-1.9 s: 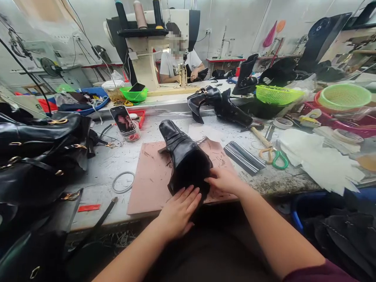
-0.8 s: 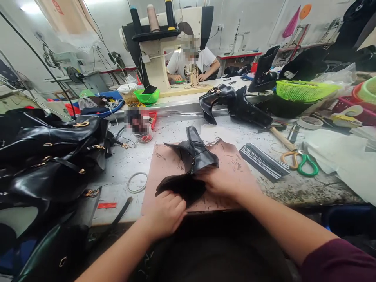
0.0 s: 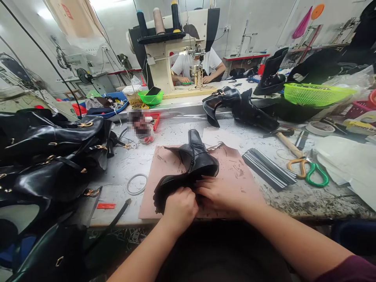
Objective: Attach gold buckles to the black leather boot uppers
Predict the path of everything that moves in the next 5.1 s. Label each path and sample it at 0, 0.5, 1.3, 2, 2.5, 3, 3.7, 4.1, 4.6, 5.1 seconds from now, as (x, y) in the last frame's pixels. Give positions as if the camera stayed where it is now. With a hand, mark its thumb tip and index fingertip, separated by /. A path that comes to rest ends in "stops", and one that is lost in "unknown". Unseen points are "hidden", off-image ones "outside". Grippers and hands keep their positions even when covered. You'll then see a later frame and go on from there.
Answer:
black leather boot upper with gold buckle: (192, 164) (192, 166) (189, 166) (188, 170) (189, 180) (191, 202) (183, 167) (184, 166) (187, 165) (184, 166)
left hand: (190, 198)/(192, 202) (194, 203)/(197, 199) (198, 209)/(189, 186) (160, 199)/(157, 183) (203, 239)/(213, 219) (166, 223)/(173, 221) (175, 189)/(180, 176) (181, 189)/(183, 191) (185, 189)/(194, 185) (169, 188)/(178, 175)
right hand: (201, 197)/(194, 193) (203, 197)/(195, 196) (191, 181)/(183, 175) (182, 199)/(181, 187) (188, 218)/(171, 188) (192, 236)/(173, 214) (196, 194)/(184, 177) (200, 191)/(183, 178) (199, 178)/(188, 168) (195, 198)/(183, 184)

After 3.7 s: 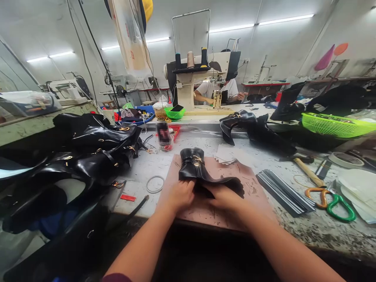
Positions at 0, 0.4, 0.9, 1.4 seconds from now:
left hand: (190, 191)/(196, 181) (195, 192)/(197, 195) (199, 192)/(207, 191) (185, 190)/(194, 179)
right hand: (208, 199)/(199, 182) (213, 197)/(198, 182) (213, 184)/(204, 175) (208, 203)/(197, 188)

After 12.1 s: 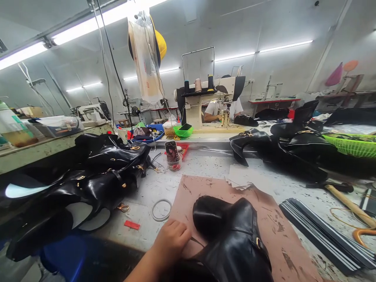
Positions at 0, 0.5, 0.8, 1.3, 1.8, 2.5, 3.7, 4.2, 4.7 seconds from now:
black leather boot upper with gold buckle: (235, 239) (238, 262) (242, 256) (238, 248) (217, 244) (221, 249) (217, 244) (225, 258) (224, 254)
left hand: (185, 234)/(188, 240) (165, 260)/(170, 261) (170, 242)/(183, 244) (225, 213)/(239, 217) (211, 267)/(205, 231) (212, 272)/(215, 250) outside outside outside

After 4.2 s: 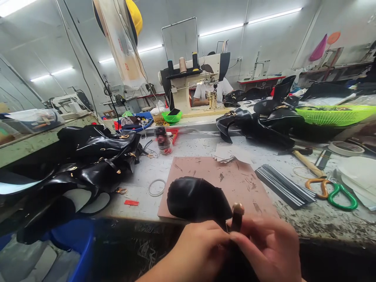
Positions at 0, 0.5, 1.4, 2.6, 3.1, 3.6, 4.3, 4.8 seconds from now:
black leather boot upper with gold buckle: (203, 208) (202, 206) (202, 206) (205, 204) (211, 208) (212, 201) stops
left hand: (227, 251)/(239, 253) (229, 248)/(232, 248) (221, 240)/(220, 239) (229, 245)/(227, 233) (229, 247)/(223, 236) (244, 229)/(233, 221) (239, 229)/(235, 226) (239, 231)/(238, 229)
right hand: (237, 231)/(243, 218) (229, 222)/(221, 223) (237, 249)/(222, 244) (246, 257)/(231, 251) (262, 253)/(253, 251) (258, 243)/(252, 242) (258, 245)/(252, 235) (248, 228)/(242, 227)

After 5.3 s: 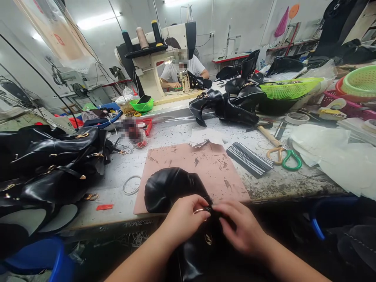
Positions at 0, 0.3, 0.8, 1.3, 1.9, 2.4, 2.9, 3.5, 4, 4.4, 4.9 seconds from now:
black leather boot upper with gold buckle: (183, 193) (181, 192) (180, 191) (183, 192) (183, 193) (182, 195) (181, 194) (182, 193) (170, 196) (173, 199) (174, 196)
left hand: (208, 214)/(209, 208) (205, 212)/(204, 205) (206, 210)/(201, 208) (206, 214)/(208, 209) (207, 216)/(211, 210) (209, 221)/(210, 214) (206, 224)/(201, 213) (203, 220)/(204, 218) (190, 225)/(187, 214) (192, 231)/(194, 221) (191, 232)/(197, 219)
right hand: (221, 217)/(209, 213) (210, 234)/(203, 232) (214, 215)/(215, 220) (212, 220)/(212, 214) (213, 212)/(213, 210) (212, 216)/(212, 213) (211, 216)/(201, 212) (213, 217)/(204, 213) (197, 218)/(192, 215) (196, 224)/(198, 226) (202, 222)/(202, 229)

